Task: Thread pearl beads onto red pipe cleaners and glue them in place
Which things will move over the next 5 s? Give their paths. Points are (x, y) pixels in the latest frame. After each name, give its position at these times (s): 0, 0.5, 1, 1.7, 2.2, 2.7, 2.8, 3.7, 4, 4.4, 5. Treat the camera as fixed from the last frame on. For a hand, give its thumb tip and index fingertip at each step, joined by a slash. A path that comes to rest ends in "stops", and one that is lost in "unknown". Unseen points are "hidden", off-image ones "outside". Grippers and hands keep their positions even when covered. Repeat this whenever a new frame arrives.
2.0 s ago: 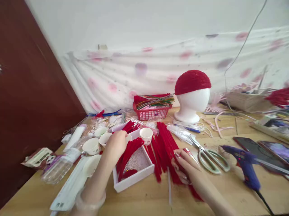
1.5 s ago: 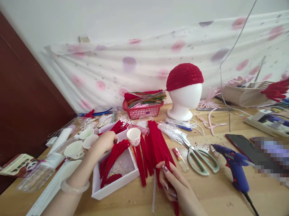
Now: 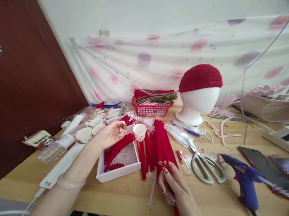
pair of red pipe cleaners: (166, 174) (170, 158) (173, 164) (174, 165) (172, 163) (169, 168) (168, 168) (166, 165) (164, 164) (167, 158) (168, 159)
large white pearl bead: (121, 127) (153, 143) (153, 148) (153, 148) (155, 145) (152, 154) (151, 155) (150, 153) (150, 153) (154, 144) (154, 141)
large white pearl bead: hidden hidden hidden hidden hidden hidden hidden (151, 151) (153, 146) (156, 140) (156, 139)
left hand: (126, 123)/(124, 125) (155, 141)/(152, 150) (155, 144)/(147, 156) (158, 144)/(150, 156) (157, 143)/(154, 159) (149, 140)/(148, 134) (150, 141)/(149, 134) (151, 145)/(148, 135) (154, 147)/(149, 137) (142, 130)/(149, 131) (151, 136)/(149, 132)
right hand: (164, 166)/(158, 169) (160, 145)/(160, 151) (160, 152)/(164, 161) (160, 152)/(165, 160) (159, 152)/(161, 159) (157, 151)/(158, 165) (156, 152)/(157, 165) (156, 150)/(157, 162) (156, 150)/(155, 158) (160, 145)/(158, 156) (159, 146)/(153, 147)

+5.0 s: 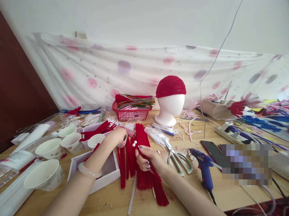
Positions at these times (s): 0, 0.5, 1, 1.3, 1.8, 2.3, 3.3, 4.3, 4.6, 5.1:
large white pearl bead: (134, 145) (137, 140) (142, 141) (141, 144) (138, 144) (136, 144) (137, 142) (133, 147) stops
large white pearl bead: (135, 142) (140, 138) (144, 139) (144, 141) (142, 140) (140, 141) (141, 138) (135, 141) stops
small white pearl bead: hidden hidden hidden hidden hidden hidden (136, 137) (132, 146) stops
left hand: (131, 140)/(129, 136) (128, 130)/(126, 128) (138, 132)/(135, 133) (134, 138)/(132, 135) (135, 138)/(132, 136) (135, 139)/(132, 138) (136, 139)/(133, 138) (135, 136)/(135, 136) (138, 138)/(136, 138) (138, 138)/(135, 134)
right hand: (138, 149)/(132, 150) (141, 144)/(136, 145) (145, 147)/(142, 152) (144, 149)/(141, 155) (142, 148)/(139, 154) (139, 149)/(137, 155) (139, 145)/(138, 152) (138, 146)/(135, 157) (139, 146)/(134, 157) (139, 145)/(137, 157)

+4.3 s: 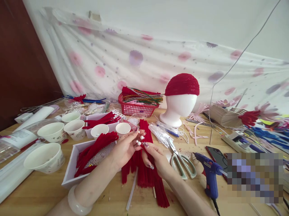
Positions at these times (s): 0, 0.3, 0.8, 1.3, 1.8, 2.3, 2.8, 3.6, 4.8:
left hand: (142, 131)/(142, 132) (145, 134)/(143, 134) (145, 135)/(142, 130) (144, 136)/(142, 130) (144, 136)/(142, 131) (147, 138)/(144, 133) (146, 134)/(142, 133) (145, 136)/(143, 132) (146, 137)/(143, 132)

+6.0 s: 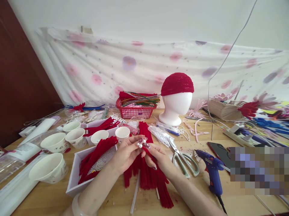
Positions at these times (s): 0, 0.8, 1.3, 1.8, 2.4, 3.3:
large white pearl bead: (140, 146) (138, 147) (138, 147) (144, 140) (145, 142) hidden
right hand: (146, 144)/(143, 156) (147, 145)/(144, 152) (145, 145)/(143, 152) (147, 143)/(146, 152) (145, 143)/(145, 154) (148, 143)/(144, 147)

